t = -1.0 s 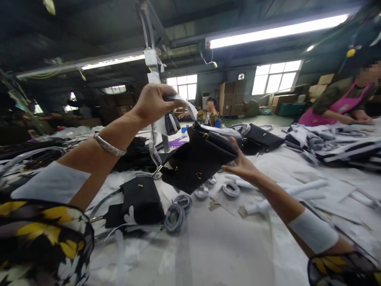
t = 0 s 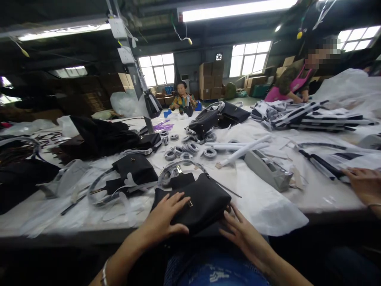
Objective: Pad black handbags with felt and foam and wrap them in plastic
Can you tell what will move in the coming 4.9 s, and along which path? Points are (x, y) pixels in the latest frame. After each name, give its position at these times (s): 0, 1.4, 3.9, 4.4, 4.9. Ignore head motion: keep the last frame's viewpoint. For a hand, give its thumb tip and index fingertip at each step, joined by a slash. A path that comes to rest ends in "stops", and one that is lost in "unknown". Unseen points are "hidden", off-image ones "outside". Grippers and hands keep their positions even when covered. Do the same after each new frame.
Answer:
black handbag with gold clasp: (193, 203) (191, 185) (193, 190) stops
thin white felt sheet: hidden hidden (243, 127) (244, 134) (225, 148)
left hand: (188, 229)/(191, 197) (188, 207)/(195, 190) unknown
right hand: (227, 211)/(227, 197) (208, 203)/(196, 186) (259, 129)/(263, 125) (227, 140)/(229, 136) unknown

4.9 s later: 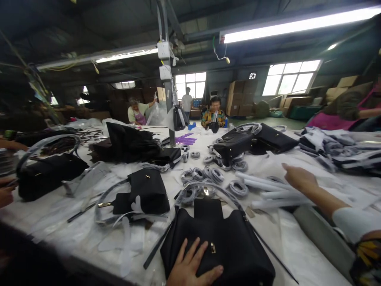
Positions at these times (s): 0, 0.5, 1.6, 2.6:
thin white felt sheet: (267, 193) (221, 223) (205, 245) (213, 235)
left hand: (207, 270)/(222, 268) outside/(222, 268) outside/(216, 276) (209, 263)/(213, 239)

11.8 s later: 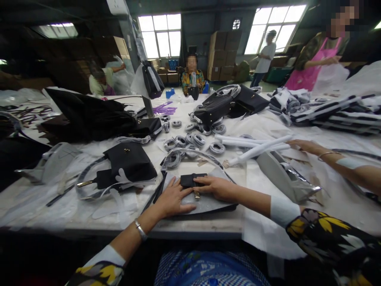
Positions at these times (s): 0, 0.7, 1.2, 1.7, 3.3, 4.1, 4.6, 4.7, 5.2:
right hand: (208, 190)/(192, 190) (206, 194)/(192, 191) (200, 197)/(192, 194) (198, 196)/(198, 196) (260, 128)/(263, 125) (198, 186)/(193, 184) (199, 200)/(190, 188) (199, 205)/(190, 195) (199, 206)/(192, 195)

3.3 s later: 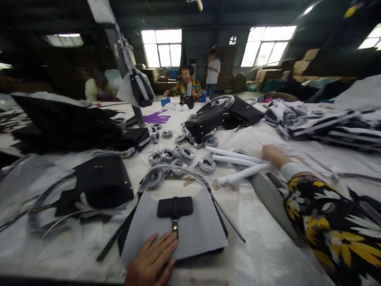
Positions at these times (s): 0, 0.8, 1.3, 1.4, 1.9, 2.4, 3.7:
white rectangular foam pad: hidden (169, 223) (157, 231) (165, 234) (168, 235) (175, 232) (185, 226)
white foam tube: (244, 174) (244, 174) (244, 174) (244, 174) (244, 174) (244, 174) outside
left hand: (169, 259)/(178, 242) (171, 266)/(177, 247) (170, 266)/(176, 247) (171, 265)/(177, 248) (164, 273)/(172, 265) (167, 251)/(179, 235) (171, 248)/(183, 228)
right hand: (254, 144)/(257, 140) (176, 219)/(171, 215) (173, 245)/(163, 225) (173, 251)/(164, 233) (174, 249)/(167, 232) (221, 189)/(213, 185) outside

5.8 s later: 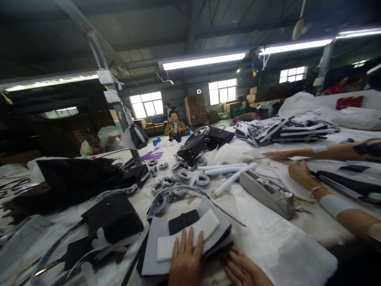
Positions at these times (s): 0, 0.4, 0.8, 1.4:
black handbag with gold clasp: (188, 237) (186, 238) (186, 240) (180, 215)
thin white felt sheet: (185, 237) (181, 238) (180, 239) (161, 226)
white rectangular foam pad: (188, 236) (183, 237) (183, 239) (154, 240)
left hand: (190, 251)/(202, 233) (188, 251)/(198, 233) (187, 265)/(197, 235) (176, 238)/(168, 215)
right hand: (235, 253)/(228, 248) (213, 251)/(207, 236) (212, 243)/(205, 239) (243, 233)/(234, 220)

